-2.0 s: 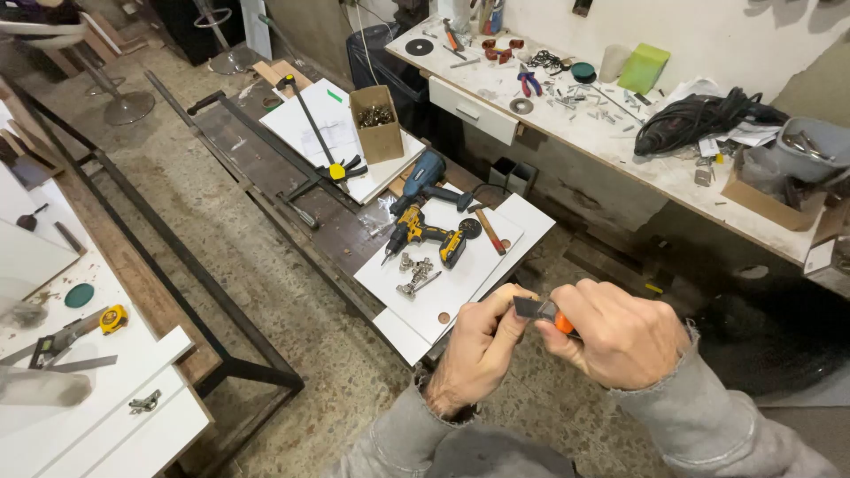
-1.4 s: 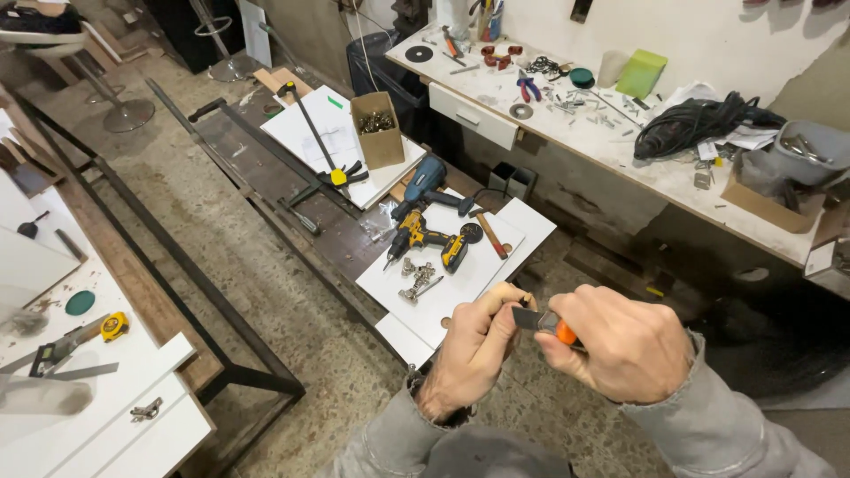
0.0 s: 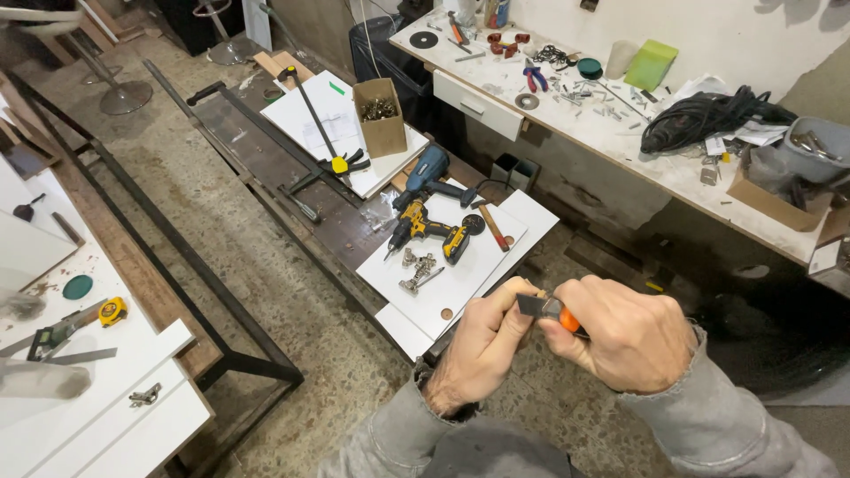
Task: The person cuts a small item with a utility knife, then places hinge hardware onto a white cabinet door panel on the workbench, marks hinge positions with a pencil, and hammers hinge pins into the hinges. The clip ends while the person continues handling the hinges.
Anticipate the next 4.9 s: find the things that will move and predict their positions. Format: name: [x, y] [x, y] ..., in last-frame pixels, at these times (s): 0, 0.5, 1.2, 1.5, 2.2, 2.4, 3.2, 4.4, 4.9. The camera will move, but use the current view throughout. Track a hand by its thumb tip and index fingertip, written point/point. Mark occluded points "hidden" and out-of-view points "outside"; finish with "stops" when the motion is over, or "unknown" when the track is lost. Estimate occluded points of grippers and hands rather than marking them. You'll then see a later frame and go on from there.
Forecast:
orange and black utility knife: [570, 320] [726, 249] [567, 318] [684, 243] [570, 320] [571, 317] [567, 316] [570, 315] [588, 327]
short black pencil: [539, 295] [510, 294] [538, 293] [520, 307] [539, 293] hidden hidden hidden [530, 298]
left hand: [532, 303]/[541, 312] [501, 297]/[513, 312] [530, 300]/[538, 313] [514, 309]/[519, 333] [531, 302]/[543, 304] [529, 302]/[537, 299] [529, 296]/[539, 307] [526, 304]/[538, 303] [520, 300]/[537, 313]
right hand: [540, 324]/[572, 303] [684, 231]/[708, 240] [536, 324]/[562, 297] [648, 236]/[673, 247] [536, 323]/[564, 296] [537, 318]/[568, 298] [535, 318]/[563, 293] [540, 314]/[573, 292] [553, 322]/[586, 297]

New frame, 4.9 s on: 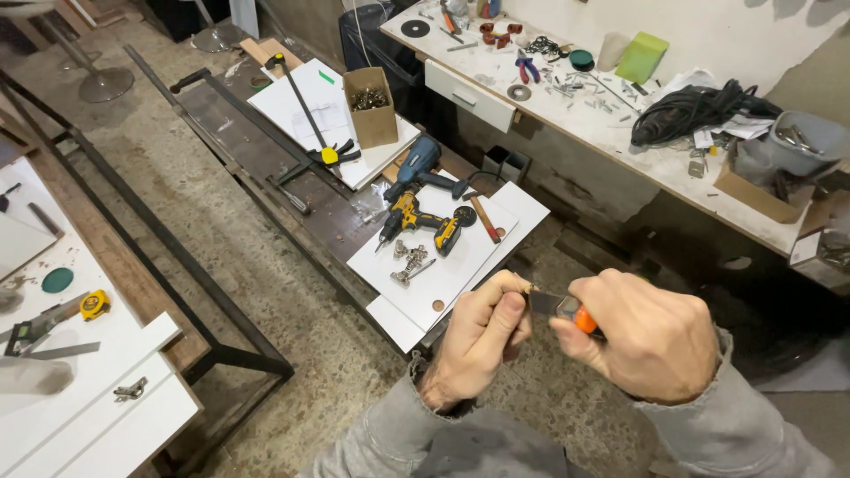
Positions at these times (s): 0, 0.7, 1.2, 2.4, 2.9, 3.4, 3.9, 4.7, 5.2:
orange and black utility knife: [586, 321] [673, 260] [567, 320] [601, 290] [566, 318] [674, 279] [565, 317] [688, 221] [550, 319]
short black pencil: [527, 292] [530, 304] hidden [528, 302] [528, 297] [527, 291] [516, 291] [499, 292] [516, 291]
left hand: [518, 295]/[534, 308] [527, 308]/[538, 310] [519, 298]/[538, 300] [523, 303]/[536, 312] [519, 294]/[536, 299] [520, 288]/[532, 309] [523, 291]/[537, 301] [489, 295]/[508, 306] [505, 288]/[521, 304]
right hand: [551, 316]/[583, 292] [619, 256]/[654, 245] [534, 323]/[565, 296] [566, 283]/[597, 271] [531, 322]/[567, 299] [644, 255]/[666, 251] [532, 320]/[567, 297] [662, 207]/[681, 230] [518, 323]/[547, 296]

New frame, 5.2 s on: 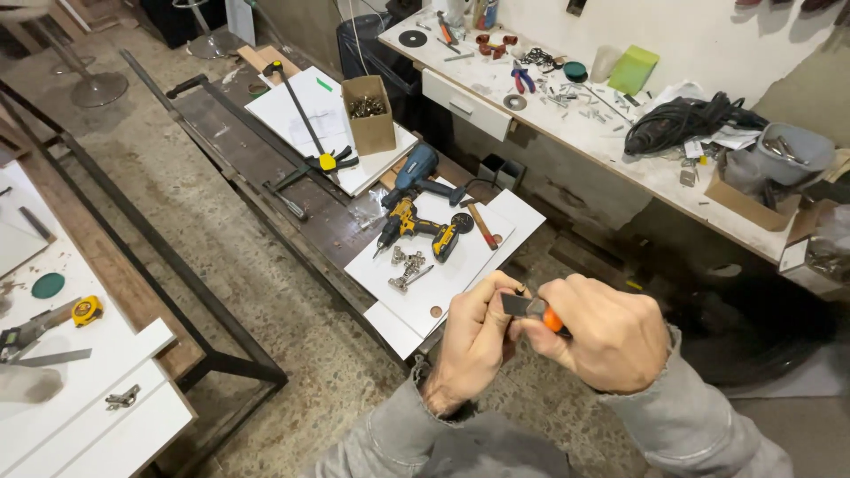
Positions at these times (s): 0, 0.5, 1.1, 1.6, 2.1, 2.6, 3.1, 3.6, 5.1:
orange and black utility knife: [554, 320] [555, 314] [718, 241] [562, 321] [562, 320] [595, 293] [619, 304] [559, 322] [571, 316]
left hand: [510, 289]/[525, 305] [516, 291]/[525, 301] [506, 300]/[522, 320] [519, 308]/[535, 303] [523, 305]/[536, 304] [520, 305]/[532, 314] [507, 299]/[527, 313] [524, 305]/[531, 302] [518, 297]/[534, 312]
right hand: [523, 323]/[551, 297] [523, 315]/[554, 295] [678, 215]/[702, 233] [530, 326]/[560, 305] [529, 325]/[562, 304] [561, 285]/[596, 275] [580, 296]/[613, 278] [526, 329]/[556, 305] [533, 324]/[567, 304]

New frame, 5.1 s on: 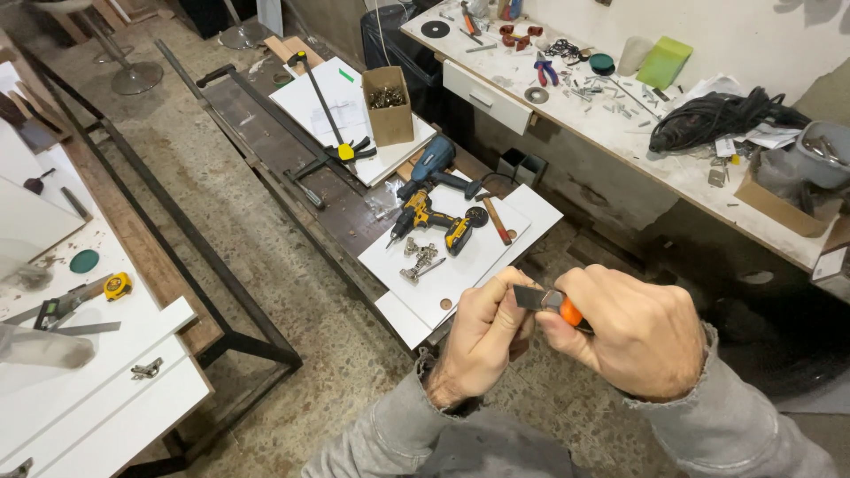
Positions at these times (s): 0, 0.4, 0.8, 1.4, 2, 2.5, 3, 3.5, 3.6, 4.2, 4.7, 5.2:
orange and black utility knife: [571, 312] [668, 259] [648, 356] [660, 256] [653, 141] [645, 135] stops
short black pencil: hidden [531, 280] [582, 294] [619, 212] [557, 190] [605, 227] [565, 299] [523, 236] [524, 229] [533, 276] [517, 274] [436, 323]
small hammer with wooden and red handle: [497, 219] [497, 219] [497, 219] [497, 219] [497, 219] [497, 219] [550, 219] [570, 172] [570, 172] [551, 193] [550, 216] [552, 232]
left hand: [520, 290]/[538, 306] [523, 282]/[542, 301] [621, 293]/[621, 278] [660, 211]/[652, 210] [565, 181]/[557, 180] [590, 220]/[589, 216] [562, 288]/[559, 288] [527, 226]/[522, 225] [526, 218]/[522, 216] [533, 263]/[526, 263] [517, 263]/[515, 262] [444, 308]/[434, 317]
right hand: [535, 318]/[573, 300] [629, 265]/[658, 238] [640, 327]/[618, 312] [657, 245]/[638, 239] [651, 152]/[657, 124] [593, 256]/[580, 248] [552, 262]/[550, 254] [601, 286]/[601, 278] [600, 284]/[600, 279] [543, 246]/[551, 239] [560, 242]/[564, 235] [500, 254]/[495, 246]

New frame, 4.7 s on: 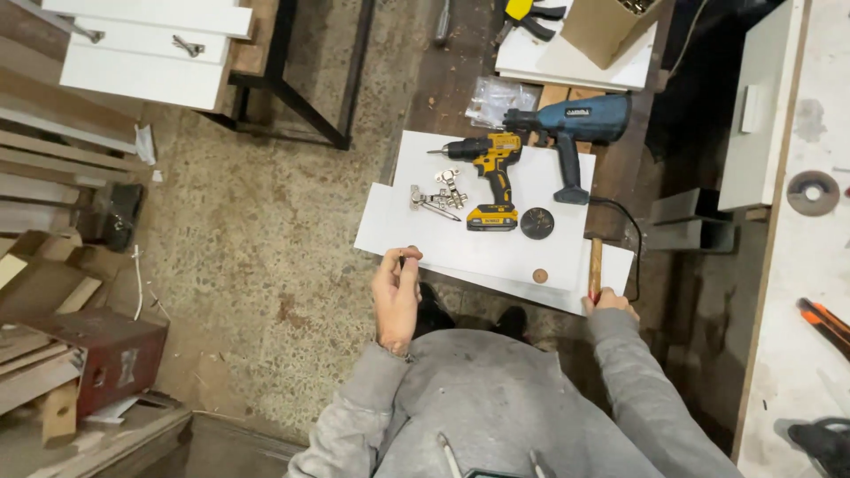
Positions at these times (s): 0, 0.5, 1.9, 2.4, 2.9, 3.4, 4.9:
short black pencil: [401, 267] [371, 218] [372, 261] [382, 260] [393, 259] [397, 268] hidden
small hammer with wooden and red handle: [595, 268] [578, 281] stops
metal cabinet hinge: [425, 199] [425, 199] [390, 276] [405, 268] [408, 268] [402, 266] [401, 258]
metal cabinet hinge: [449, 187] [449, 187] [449, 187] [449, 187] [449, 187] [444, 191] [531, 290]
left hand: [415, 260]/[420, 257] [388, 216]/[379, 213] [386, 262]/[385, 258] [390, 260]/[390, 255] [396, 268]/[401, 259] [397, 270]/[403, 255] [403, 268]/[402, 245]
right hand: [583, 297]/[601, 298] [469, 237]/[476, 225] [383, 289]/[383, 287] [408, 291]/[406, 288] [402, 299]/[406, 280] [427, 219]/[432, 206] [526, 300]/[544, 304]

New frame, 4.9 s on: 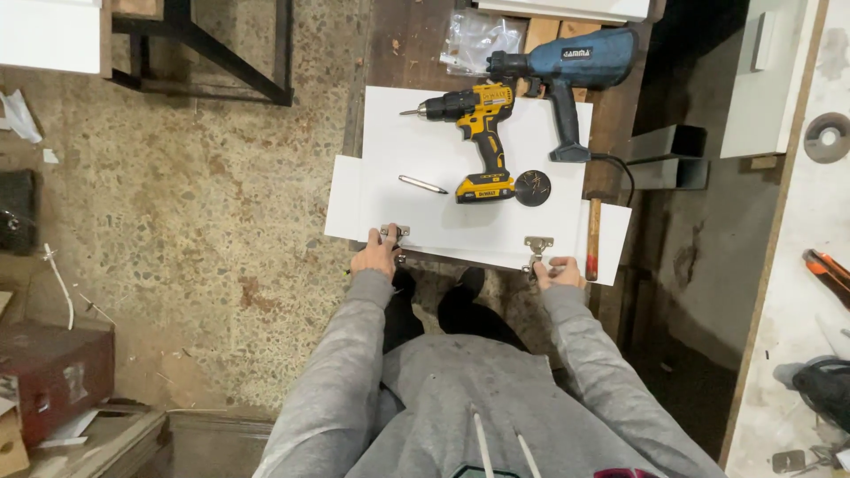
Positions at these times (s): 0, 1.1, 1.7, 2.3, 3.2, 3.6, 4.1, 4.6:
short black pencil: hidden hidden hidden [376, 234] [7, 205] [21, 241] outside outside
metal cabinet hinge: [396, 240] [397, 234] [395, 227] [372, 230] stops
left hand: [400, 251]/[395, 226] [397, 245]/[393, 220] [396, 236]/[392, 209] [386, 238]/[365, 206] [13, 191]/outside [26, 231]/[4, 217] outside [17, 202]/outside
right hand: [536, 267]/[555, 267] [528, 257]/[532, 242] [535, 255]/[533, 243] [542, 254]/[549, 233] [161, 84]/[131, 24] [193, 34]/outside [131, 29]/outside [332, 284]/[338, 220]

